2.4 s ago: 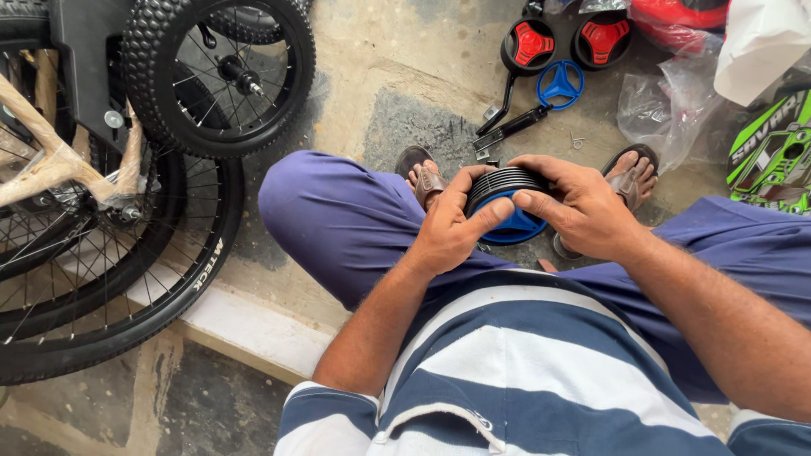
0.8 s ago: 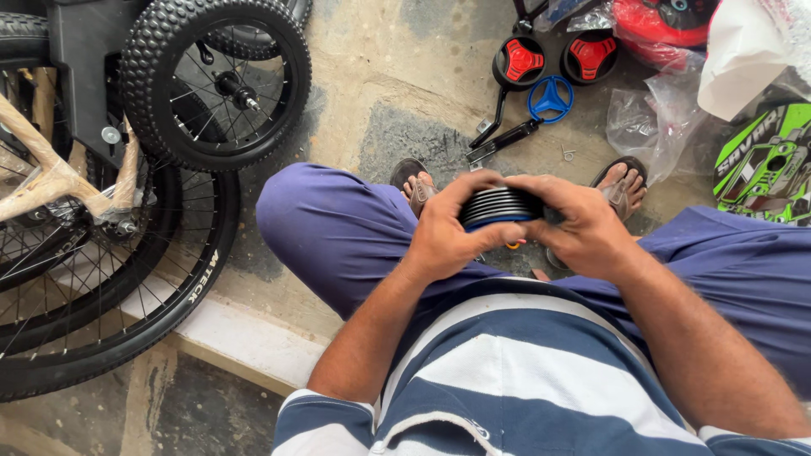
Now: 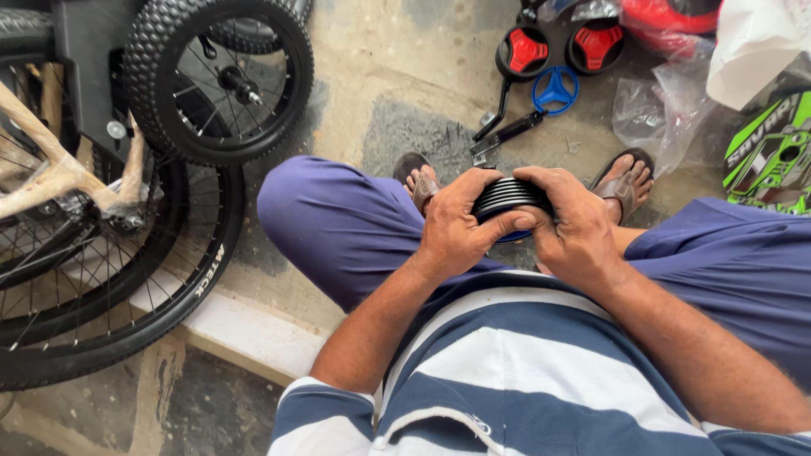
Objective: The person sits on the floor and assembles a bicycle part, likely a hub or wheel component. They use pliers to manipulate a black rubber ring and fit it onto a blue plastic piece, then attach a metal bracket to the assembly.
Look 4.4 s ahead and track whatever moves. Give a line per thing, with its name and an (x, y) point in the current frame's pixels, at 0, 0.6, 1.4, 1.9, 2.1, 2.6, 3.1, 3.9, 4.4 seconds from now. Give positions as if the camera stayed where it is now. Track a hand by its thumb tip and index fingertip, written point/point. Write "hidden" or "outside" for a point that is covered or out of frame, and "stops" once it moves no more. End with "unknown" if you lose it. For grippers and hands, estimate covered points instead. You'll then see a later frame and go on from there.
black training wheel with blue cap and bracket: (512, 206) (532, 158) (465, 213) (448, 225) (448, 221) (605, 130) (606, 86) (655, 95) (655, 95)
black metal bracket with axle: (507, 133) (507, 133) (507, 133) (507, 133) (507, 133) (507, 133) (507, 133) (507, 133) (494, 103)
left hand: (528, 220)/(503, 182) (489, 197)/(490, 150) (438, 199)/(479, 131) (420, 212)/(478, 134) (416, 211)/(473, 132) (338, 161)/(383, 128) (468, 46)/(459, 38) (475, 51)/(461, 37) (500, 107)/(471, 57)
right hand: (526, 209)/(521, 170) (550, 184)/(569, 135) (491, 260)/(490, 228) (538, 220)/(542, 183) (534, 220)/(546, 190) (646, 132)/(640, 124) (625, 119)/(641, 110) (541, 128)/(549, 119) (507, 81)/(507, 75)

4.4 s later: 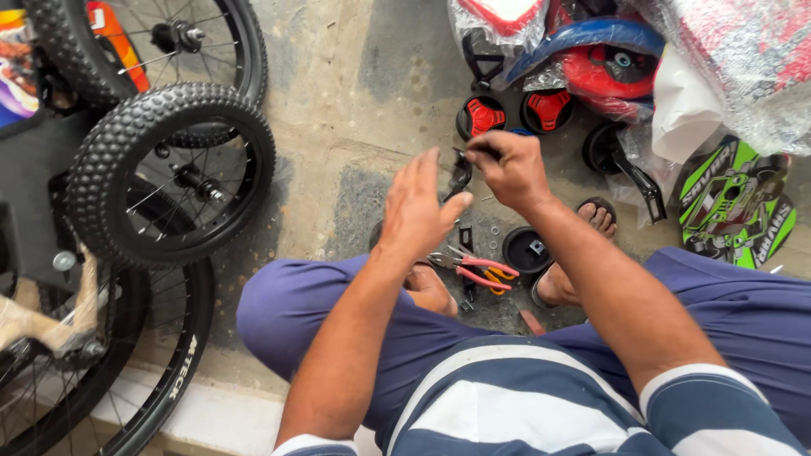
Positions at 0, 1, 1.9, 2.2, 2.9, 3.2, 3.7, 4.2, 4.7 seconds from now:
black metal bracket with axle: (460, 174) (415, 146) (441, 145) (440, 147) (494, 172) (468, 163) (499, 194) (475, 172) (483, 165)
black plastic training wheel: (527, 250) (527, 250) (519, 239) (525, 251) (541, 181) (593, 167) (525, 227) outside outside
blue three-spoke hub cap: (513, 142) (513, 142) (564, 167) stops
left hand: (468, 191)/(434, 145) (438, 146)/(422, 141) (461, 152)/(449, 139) (461, 155)/(447, 141) (485, 191)/(485, 154) (481, 174)/(474, 157) (505, 205)/(501, 189) (489, 182)/(476, 173) (492, 180)/(483, 167)
right hand: (470, 153)/(470, 147) (507, 162)/(543, 135) (521, 222)/(518, 214) (527, 235)/(526, 229) (563, 187)/(570, 162) (613, 167)/(615, 127) (503, 237)/(529, 153) (577, 359)/(541, 283) (524, 339)/(457, 292)

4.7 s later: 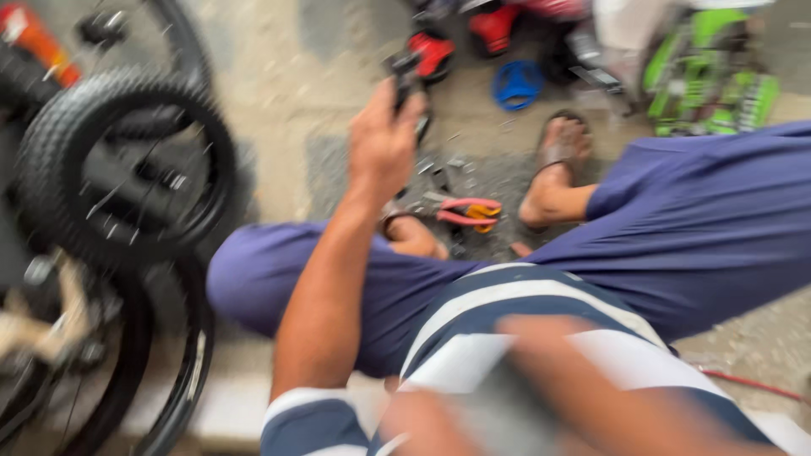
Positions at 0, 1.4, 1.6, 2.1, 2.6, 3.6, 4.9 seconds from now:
black metal bracket with axle: (404, 84) (456, 127) hidden hidden hidden (343, 149) (339, 157)
black plastic training wheel: (513, 408) (204, 88) (205, 77) (177, 43) outside outside (39, 60)
left hand: (419, 98)/(410, 89) (440, 151)/(455, 109) (441, 144)/(446, 121) (436, 119)/(442, 104) (399, 108)/(372, 72) (420, 101)/(406, 50) (417, 108)/(400, 58)
right hand: (484, 246)/(398, 207) (490, 114)/(502, 72) (535, 63)/(524, 112) (516, 82)/(528, 75) (510, 130)/(525, 123) (446, 106)/(445, 102) (511, 68)/(509, 64)

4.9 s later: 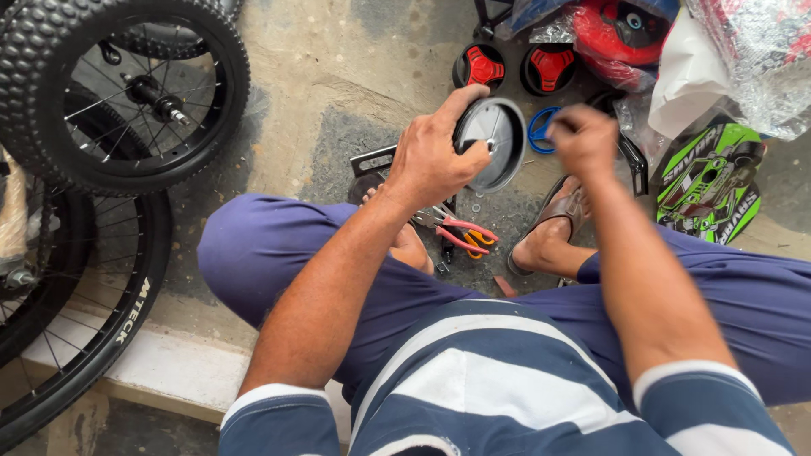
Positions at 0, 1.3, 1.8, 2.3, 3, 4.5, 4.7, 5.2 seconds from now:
black metal bracket with axle: (378, 161) (375, 157) (386, 159) (396, 156) (388, 162) (378, 172) (376, 158) (373, 152)
black plastic training wheel: (489, 144) (482, 137) (496, 151) (508, 150) (501, 145) (490, 135) (481, 118) (480, 106)
left hand: (480, 143)/(481, 85) (466, 145)/(469, 83) (484, 162)/(496, 90) (497, 172)/(510, 98) (485, 156)/(486, 81) (485, 131)/(459, 101) (481, 115)/(451, 90) (484, 104)/(451, 75)
right hand: (554, 125)/(553, 120) (465, 154)/(456, 137) (560, 109)/(561, 98) (522, 154)/(521, 144) (540, 146)/(519, 124) (484, 206)/(483, 190) (468, 230)/(471, 220) (474, 229)/(480, 223)

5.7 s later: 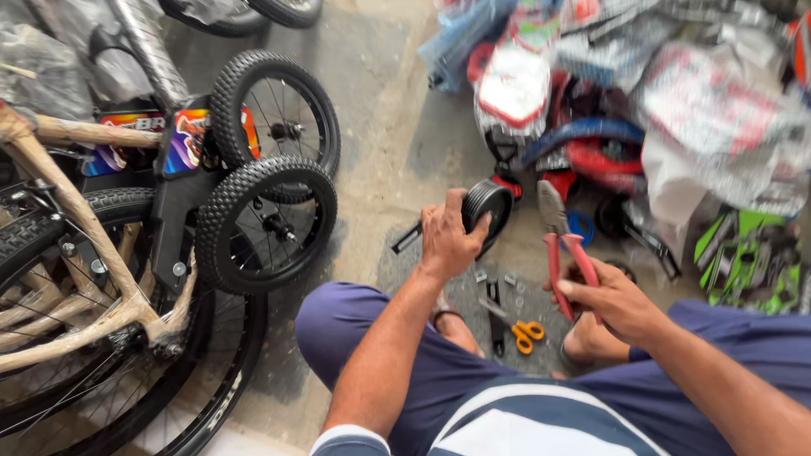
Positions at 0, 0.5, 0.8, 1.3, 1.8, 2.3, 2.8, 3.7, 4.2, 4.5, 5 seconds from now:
black metal bracket with axle: (409, 237) (410, 224) (414, 219) (416, 228) (405, 245) (406, 246) (406, 240) (418, 242) (420, 234) stops
black plastic training wheel: (487, 214) (489, 212) (496, 214) (494, 226) (477, 220) (479, 222) (481, 220) (483, 207) (499, 215) (504, 218) (503, 221)
pink-handled pliers: (561, 241) (537, 259) (541, 258) (556, 252) (570, 251) (546, 243) (540, 244) (576, 234) (543, 247) stops
left hand: (488, 216)/(467, 196) (489, 220)/(475, 196) (494, 222)/(484, 199) (493, 235)/(485, 209) (480, 218)/(457, 201) (479, 217)/(458, 199) (482, 220)/(464, 201) (490, 222)/(461, 192) (494, 234)/(487, 200) (496, 236)/(495, 202) (497, 240)/(494, 206)
right hand: (565, 285)/(554, 271) (551, 285)/(535, 285) (554, 286)/(538, 288) (574, 287)/(570, 276) (554, 287)/(559, 272) (577, 280)/(563, 251) (562, 281)/(572, 272) (559, 301)/(537, 265) (549, 301)/(536, 259) (549, 302)/(534, 259) (549, 290)/(542, 269)

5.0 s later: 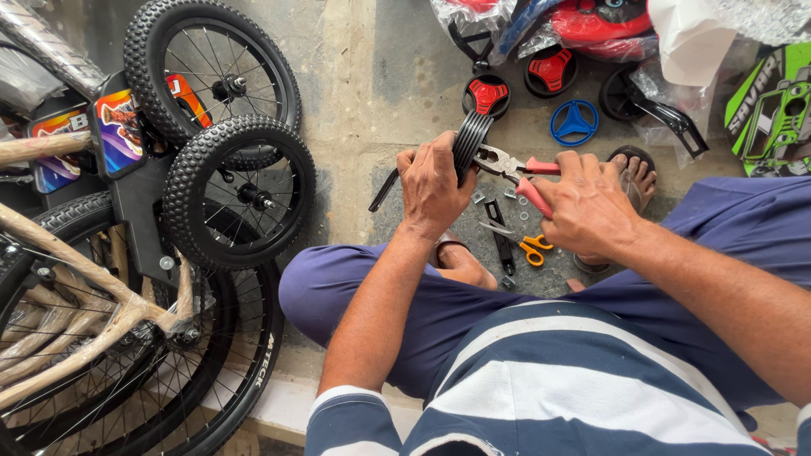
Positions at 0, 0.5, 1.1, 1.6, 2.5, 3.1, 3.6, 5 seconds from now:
black plastic training wheel: (471, 146) (465, 144) (475, 157) (479, 168) (460, 158) (466, 167) (442, 146) (458, 143)
blue three-spoke hub cap: (574, 123) (574, 123) (574, 123) (574, 123) (574, 123) (574, 123) (574, 123) (525, 127)
pink-handled pliers: (521, 172) (520, 169) (522, 201) (524, 209) (521, 163) (517, 180) (546, 192) (467, 202)
left hand: (472, 168)/(454, 133) (476, 168)/(442, 131) (472, 185)/(458, 138) (473, 191)/(464, 144) (468, 176)/(436, 137) (469, 186)/(446, 144) (437, 137)/(416, 133) (401, 133)/(444, 118)
right hand: (541, 212)/(531, 189) (539, 204)/(543, 182) (541, 236)/(527, 228) (545, 233)/(531, 241) (564, 193)/(535, 151) (566, 210)/(550, 183) (541, 217)/(561, 196) (527, 118)/(515, 77)

